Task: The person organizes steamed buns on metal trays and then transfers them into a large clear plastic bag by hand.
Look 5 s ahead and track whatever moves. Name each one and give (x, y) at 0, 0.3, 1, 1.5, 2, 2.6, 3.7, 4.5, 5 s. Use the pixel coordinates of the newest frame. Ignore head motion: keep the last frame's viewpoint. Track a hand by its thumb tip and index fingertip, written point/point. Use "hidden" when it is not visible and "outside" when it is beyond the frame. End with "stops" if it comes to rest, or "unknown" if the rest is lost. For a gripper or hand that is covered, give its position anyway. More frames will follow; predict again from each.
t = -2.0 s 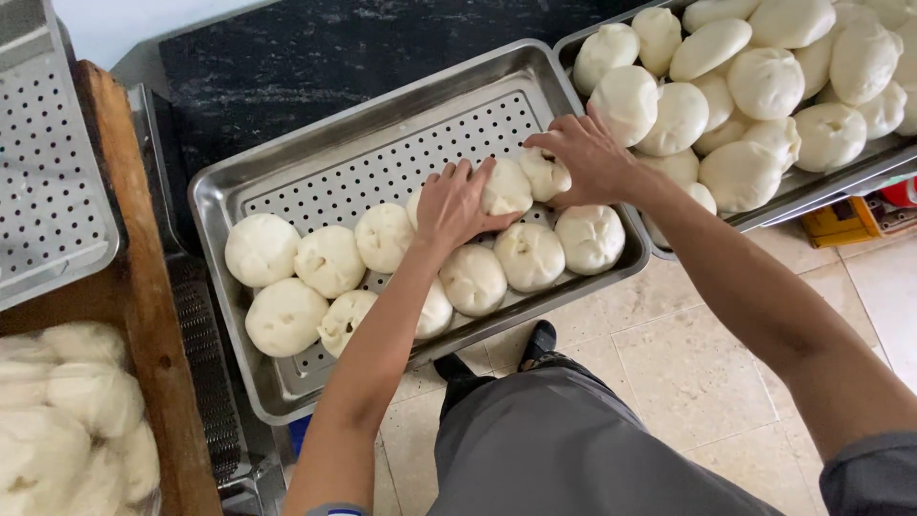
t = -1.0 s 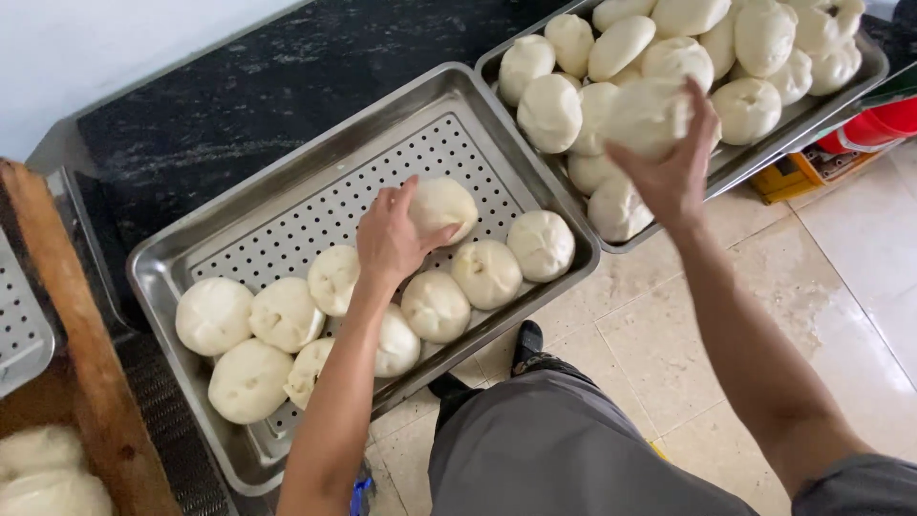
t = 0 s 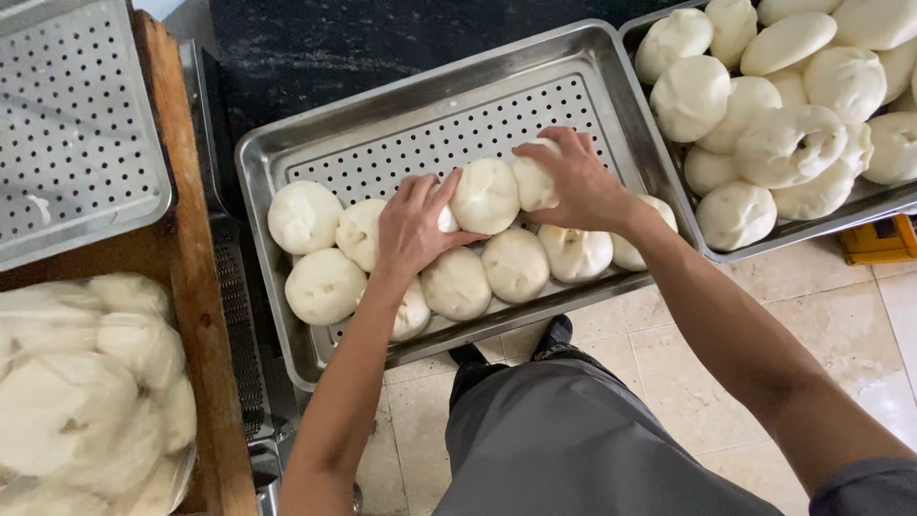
white steamed bun: (537, 176) (519, 184) outside hidden hidden hidden hidden hidden hidden
white steamed bun: (484, 195) (463, 195) (486, 194) (499, 190) (479, 198) (468, 198) hidden hidden hidden
white steamed bun: (443, 214) (428, 216) (441, 213) (443, 210) (436, 215) (422, 207) (440, 215) stops
white steamed bun: (361, 232) (361, 232) (361, 232) (361, 232) (361, 232) (387, 237) (380, 234) stops
left hand: (483, 238)/(457, 172) (470, 246)/(435, 171) (469, 237)/(447, 176) (443, 263)/(408, 186) (434, 260)/(408, 190) (428, 258)/(402, 192) (369, 264)/(320, 200) (337, 321)/(312, 316) (322, 305)/(313, 310)
right hand: (536, 225)/(516, 154) (511, 233)/(497, 151) (886, 161)/outside (735, 142)/(772, 100) (491, 243)/(456, 174) (468, 235)/(446, 164) unknown

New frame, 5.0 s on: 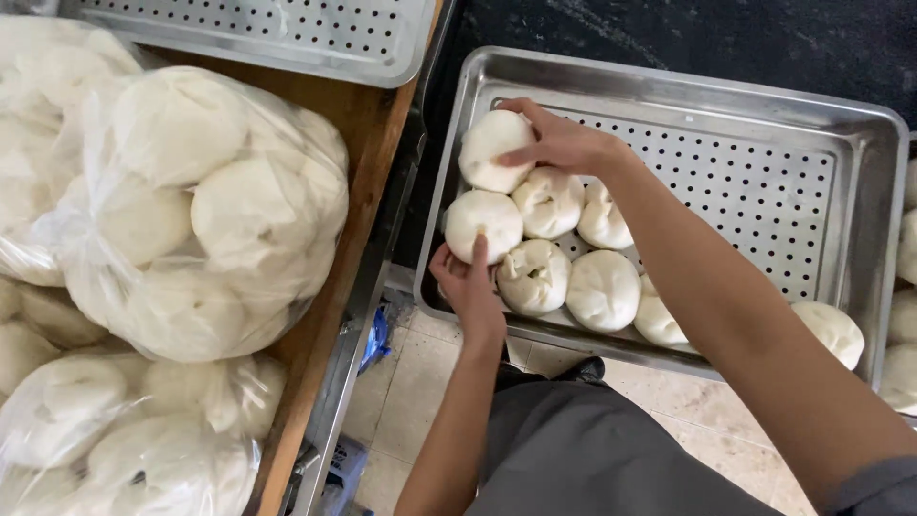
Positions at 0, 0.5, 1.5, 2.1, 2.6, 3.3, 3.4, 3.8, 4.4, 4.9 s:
white steamed bun: (605, 215) (605, 215) (605, 215) (605, 215) (605, 215) (773, 243) (836, 277) outside outside outside
white steamed bun: (549, 201) (549, 201) (549, 201) (549, 201) (549, 201) (686, 204) (738, 215) outside outside outside
large white steamed bun: (497, 149) (533, 136) (633, 140) outside outside stops
large white steamed bun: (483, 226) (498, 213) (534, 215) (541, 208) (546, 213) (622, 199) (665, 211) (853, 299) outside outside
left hand: (480, 238)/(458, 236) (502, 225)/(478, 207) (504, 220)/(533, 204) (545, 213)/(554, 209) (528, 217)/(532, 210) (586, 195)/(626, 173) (618, 204)/(674, 183) (819, 283)/(823, 238) outside outside
right hand: (496, 155)/(496, 106) (541, 173)/(539, 113) (680, 129)/(629, 132) outside unknown

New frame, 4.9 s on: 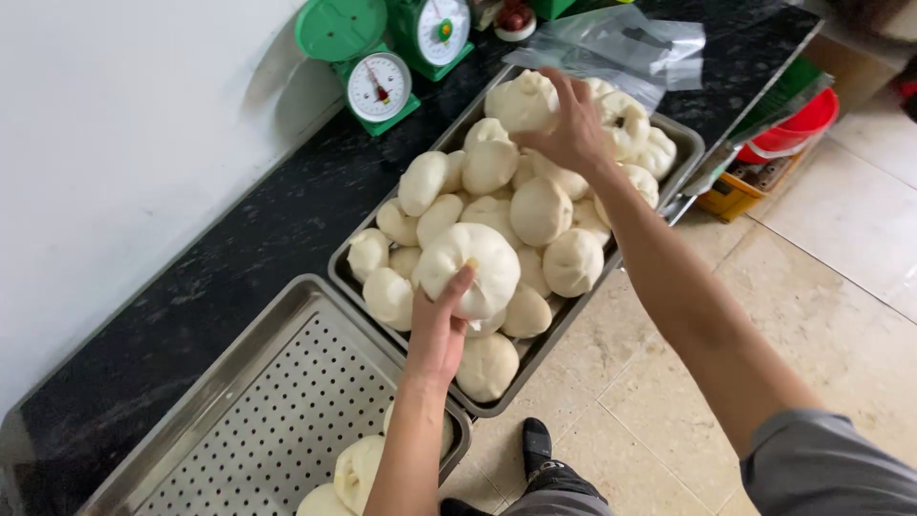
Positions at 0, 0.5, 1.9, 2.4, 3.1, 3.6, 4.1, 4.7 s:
white steamed bun: (524, 103) (513, 118) hidden hidden hidden hidden hidden hidden
large white steamed bun: (467, 269) (486, 192) hidden hidden hidden hidden hidden hidden
white steamed bun: (430, 393) (430, 393) (407, 398) (413, 382) (354, 436) (457, 184) hidden hidden
white steamed bun: (361, 469) (361, 469) (363, 444) (368, 438) (313, 473) (343, 455) (326, 462) (277, 510)
white steamed bun: (324, 505) (324, 505) (324, 505) (324, 505) (304, 502) (310, 497) (317, 492) outside
left hand: (464, 272)/(458, 242) (430, 211)/(470, 190) (397, 470)/(347, 416) (397, 462)/(357, 414) (360, 502)/(294, 452) (375, 479)/(323, 429) outside/(287, 483) outside
right hand: (520, 147)/(545, 74) (493, 249)/(483, 155) (405, 447)/(370, 388) (420, 425)/(380, 380) (347, 491)/(318, 413) (445, 222)/(441, 157) (360, 490)/(303, 443) outside/(271, 472)

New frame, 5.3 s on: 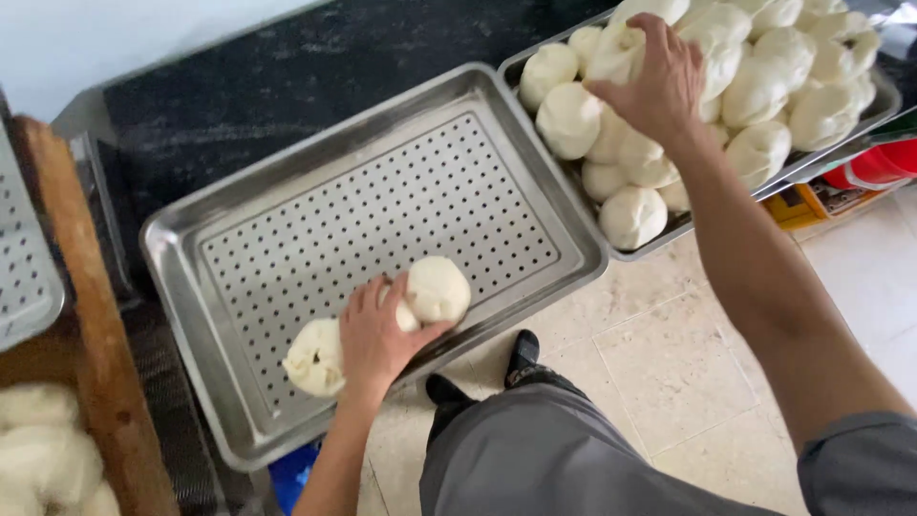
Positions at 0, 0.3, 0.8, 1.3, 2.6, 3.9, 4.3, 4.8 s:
white steamed bun: (436, 290) (452, 272) (440, 274) (508, 260) hidden hidden hidden hidden
white steamed bun: (405, 312) (400, 300) (400, 299) (439, 263) (795, 143) (764, 67) stops
white steamed bun with small hole: (317, 357) (317, 357) (346, 331) (403, 297) outside outside (901, 4) hidden
left hand: (448, 326)/(400, 273) (419, 346)/(366, 280) (406, 344)/(361, 286) (456, 317)/(418, 245) (851, 198)/(864, 61) (870, 39)/(824, 28) (583, 166)/(579, 154) (291, 370)/(295, 355)
right hand: (595, 89)/(642, 15) (519, 191)/(520, 135) (451, 312)/(417, 255) (521, 307)/(476, 207) (867, 134)/(787, 103) outside (833, 75)/(907, 30) (593, 110)/(595, 82)

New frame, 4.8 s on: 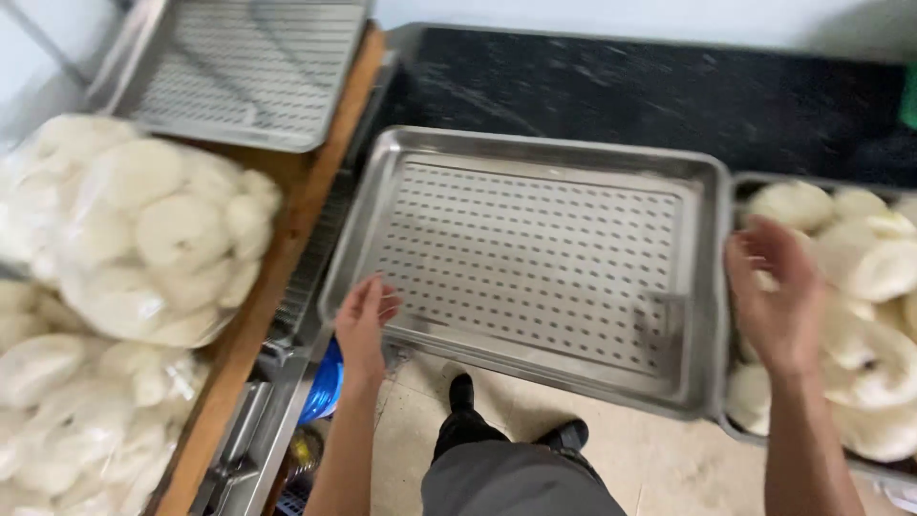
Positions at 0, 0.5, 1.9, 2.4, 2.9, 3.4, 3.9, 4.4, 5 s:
perforated metal steamer tray: (241, 64) (203, 45) (511, 267) (493, 240) (609, 244) stops
left hand: (372, 287)/(381, 280) (352, 287)/(365, 277) (315, 283)/(304, 278) unknown
right hand: (736, 246)/(754, 225) (351, 73)/(378, 68) (699, 326)/(716, 332) (677, 331)/(680, 332) (741, 393)/(746, 373) outside outside outside outside

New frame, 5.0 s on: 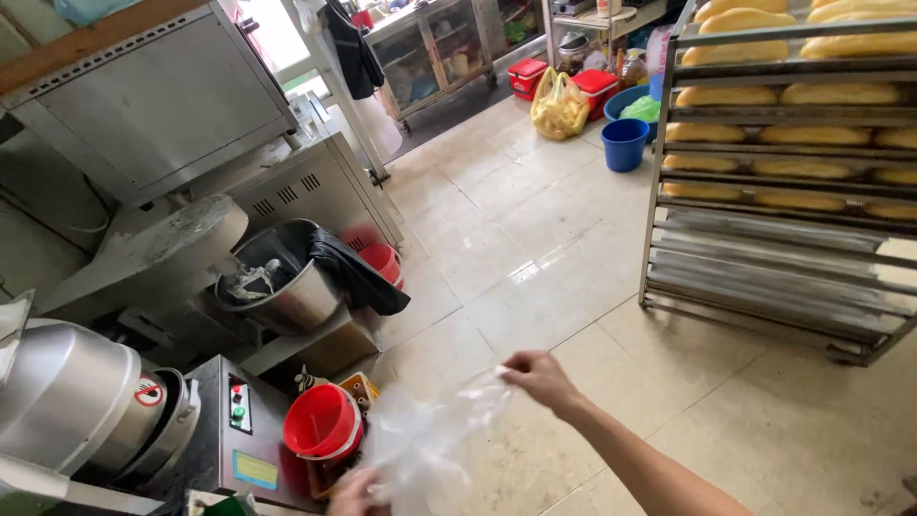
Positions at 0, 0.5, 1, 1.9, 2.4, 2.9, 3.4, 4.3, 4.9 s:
large clear plastic bag: (427, 441) (471, 431) (565, 460) outside hidden hidden hidden hidden hidden
left hand: (390, 484)/(392, 459) (436, 418)/(419, 423) unknown
right hand: (497, 382)/(498, 381) (508, 421)/(505, 362) (545, 357)/(543, 352) outside outside outside unknown

